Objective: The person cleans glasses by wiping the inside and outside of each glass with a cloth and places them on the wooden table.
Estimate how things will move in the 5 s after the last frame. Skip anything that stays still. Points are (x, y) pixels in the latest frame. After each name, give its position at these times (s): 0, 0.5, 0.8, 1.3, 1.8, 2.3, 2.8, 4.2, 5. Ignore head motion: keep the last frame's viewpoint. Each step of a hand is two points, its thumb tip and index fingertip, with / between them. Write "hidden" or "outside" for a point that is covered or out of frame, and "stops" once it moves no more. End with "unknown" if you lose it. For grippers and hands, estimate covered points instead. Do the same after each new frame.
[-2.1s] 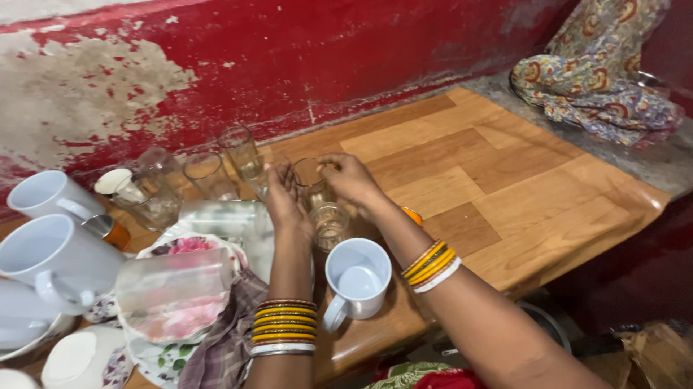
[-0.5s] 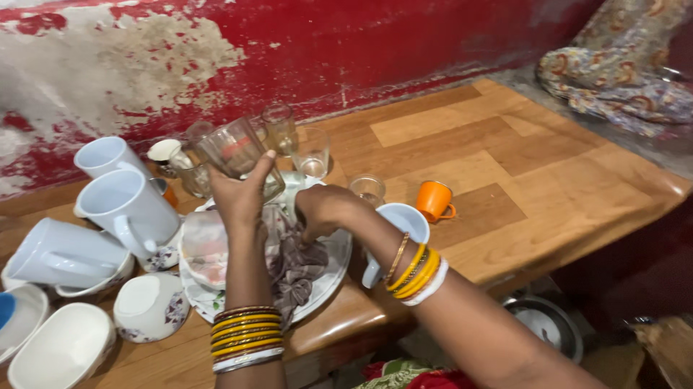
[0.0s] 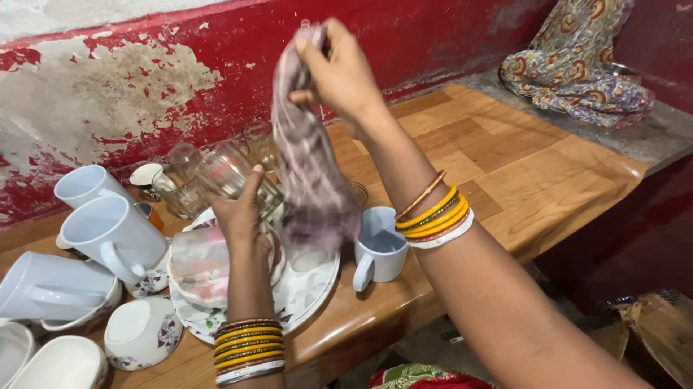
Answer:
clear drinking glass: (240, 182) (321, 175) (325, 157) (349, 153) (341, 133) (311, 148) (316, 146) (338, 124) (342, 112)
purple checked cloth: (309, 151) (304, 144) (310, 125) (338, 110) (359, 96) (352, 140) (338, 123) (352, 91) (353, 111)
left hand: (260, 170)/(219, 169) (291, 157)/(312, 148) (327, 129)/(334, 133) (337, 127)/(349, 123) (332, 111)/(338, 113) (285, 138)/(304, 128) (293, 128)/(312, 135) (357, 142)/(332, 100) (327, 99)/(324, 102)
right hand: (301, 41)/(305, 46) (332, 87)/(342, 74) (326, 135)/(325, 108) (358, 117)/(345, 100) (359, 113)/(347, 113) (355, 123)/(343, 118) (345, 122)/(333, 118) (366, 122)/(353, 114) (355, 107)/(332, 109)

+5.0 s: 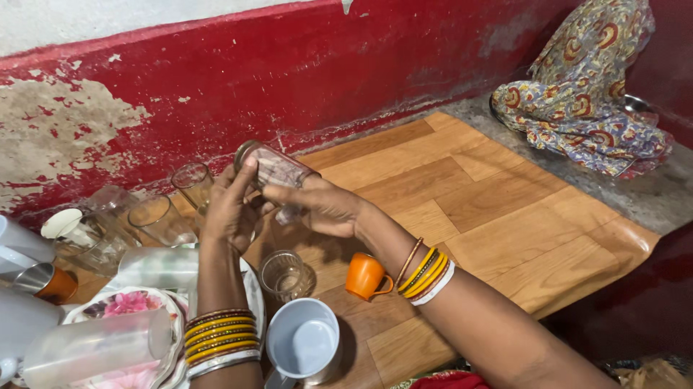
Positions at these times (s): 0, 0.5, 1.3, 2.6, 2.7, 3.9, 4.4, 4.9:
clear drinking glass: (275, 173) (283, 178) (253, 194) (287, 201) (277, 188) (285, 181) (272, 182) (281, 187)
purple checked cloth: (281, 178) (287, 182) (301, 127) (270, 163) (310, 171) (319, 190) (312, 154) (311, 180)
left hand: (251, 162)/(255, 158) (263, 170)/(256, 161) (223, 173)/(236, 176) (264, 166)/(282, 167) (242, 175)/(261, 173) (300, 189)/(267, 161) (271, 159)/(274, 168) (248, 160)/(278, 162)
right hand: (270, 186)/(253, 177) (274, 221)/(259, 188) (295, 126)/(298, 115) (283, 171)/(273, 160) (305, 150)/(294, 148) (312, 176)/(309, 181) (311, 144)/(308, 135) (308, 166)/(292, 166)

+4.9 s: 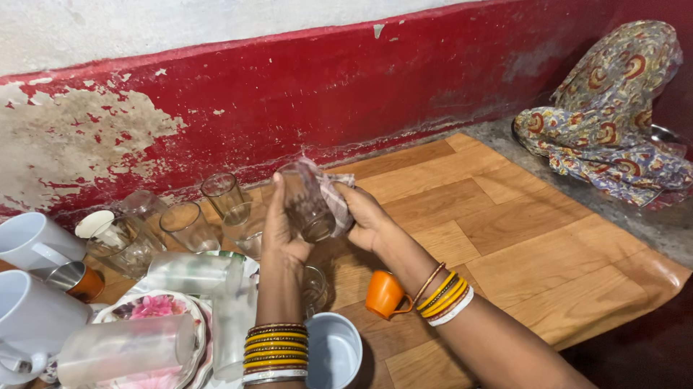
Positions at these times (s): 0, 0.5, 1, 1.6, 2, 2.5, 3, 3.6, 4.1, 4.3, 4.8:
clear drinking glass: (306, 202) (294, 207) (285, 207) (288, 197) (308, 196) (320, 192) (313, 196) (316, 192) (320, 205) (314, 194) (310, 199)
purple checked cloth: (335, 197) (317, 199) (325, 198) (313, 194) (339, 187) (336, 195) (355, 191) (347, 209) (308, 166) (346, 215) (327, 182)
left hand: (277, 175)/(304, 177) (276, 197)/(299, 191) (265, 189)/(288, 187) (291, 175)/(297, 172) (324, 182)/(316, 179) (326, 207)/(319, 162) (330, 224)/(310, 167) (292, 171)/(311, 166) (293, 185)/(317, 183) (281, 181)/(306, 168) (285, 187)/(306, 179)
right hand: (333, 183)/(317, 182) (311, 191)/(303, 182) (310, 196)/(323, 173) (312, 200)/(314, 177) (330, 182)/(332, 167) (328, 226)/(324, 197) (346, 183)/(335, 179) (335, 173)/(318, 176) (325, 179)/(312, 161) (339, 180)/(325, 170) (331, 181)/(318, 170)

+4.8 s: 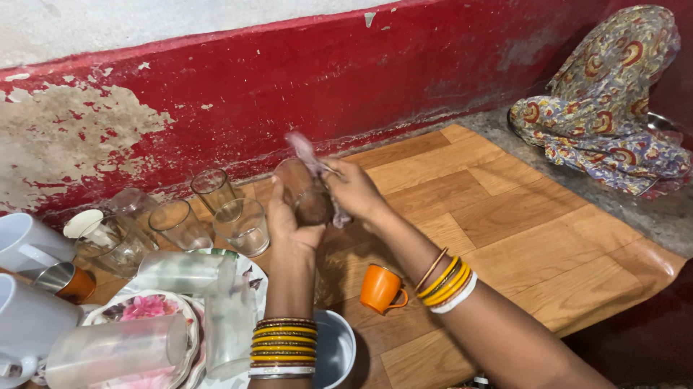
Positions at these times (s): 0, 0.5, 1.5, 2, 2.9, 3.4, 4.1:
clear drinking glass: (303, 192) (285, 192) (316, 190) (309, 195) (315, 210) stops
purple checked cloth: (319, 175) (311, 178) (315, 158) (313, 167) (297, 174) (358, 182) (297, 172)
left hand: (276, 181)/(298, 173) (250, 185)/(270, 171) (308, 165)/(319, 163) (293, 173)/(319, 171) (294, 193)/(311, 180) (298, 182)/(313, 191) (289, 188)/(312, 179)
right hand: (323, 174)/(310, 163) (329, 183)/(311, 174) (324, 130)/(317, 148) (305, 134)/(300, 151) (300, 173)/(298, 166) (358, 171)/(347, 171) (316, 171)/(310, 164)

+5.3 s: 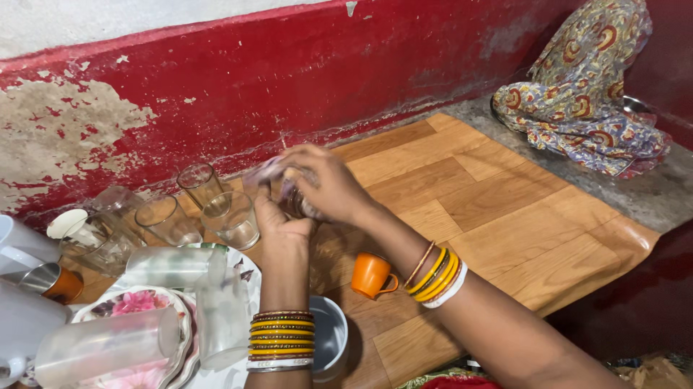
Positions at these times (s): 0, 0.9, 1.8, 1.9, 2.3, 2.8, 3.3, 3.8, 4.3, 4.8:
clear drinking glass: (287, 194) (272, 182) (294, 187) (300, 190) (281, 178) (272, 186) (296, 167) (314, 176) (314, 182) (316, 207)
purple checked cloth: (275, 176) (316, 186) (294, 158) (277, 157) (336, 153) (301, 171) (311, 151) (348, 200) (326, 205) (343, 186)
left hand: (260, 171)/(284, 162) (251, 164)/(266, 162) (265, 173)/(289, 157) (269, 167)/(292, 150) (253, 152)/(267, 157) (248, 162)/(273, 161) (327, 185)/(287, 145) (333, 216)/(333, 151) (302, 162)/(294, 147) (304, 171)/(312, 186)
right hand: (295, 173)/(285, 160) (297, 165)/(300, 153) (304, 151)/(293, 137) (296, 164)/(282, 146) (338, 138)/(328, 132) (304, 157)/(294, 151) (315, 137)/(317, 125) (323, 202)/(310, 184) (301, 242)/(292, 189) (300, 172)/(308, 174)

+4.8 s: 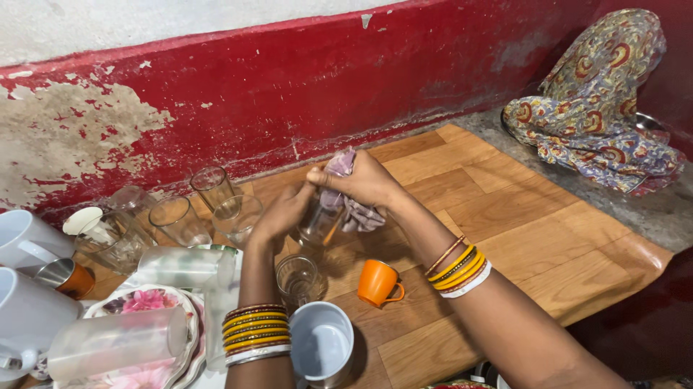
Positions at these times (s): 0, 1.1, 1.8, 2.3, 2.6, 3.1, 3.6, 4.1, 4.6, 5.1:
clear drinking glass: (323, 214) (299, 195) (282, 197) (315, 201) (321, 195) (334, 199) (335, 206) (302, 213) (293, 209) (288, 218)
purple checked cloth: (351, 194) (323, 195) (294, 183) (298, 169) (346, 165) (351, 172) (337, 178) (331, 215) (328, 200) (313, 198)
left hand: (313, 178)/(320, 193) (267, 180)/(283, 177) (248, 192)/(282, 168) (285, 170)/(300, 168) (300, 163)/(314, 173) (306, 163)/(340, 168) (322, 166)/(340, 180) (265, 194)/(298, 189) (250, 187)/(290, 184) (262, 197)/(283, 194)
right hand: (309, 179)/(317, 181) (317, 173)/(307, 163) (301, 198)/(296, 186) (310, 169)/(298, 151) (341, 135)/(334, 124) (349, 136)/(340, 159) (314, 134)/(332, 160) (300, 182)/(300, 180) (318, 155)/(318, 163) (288, 173)/(294, 167)

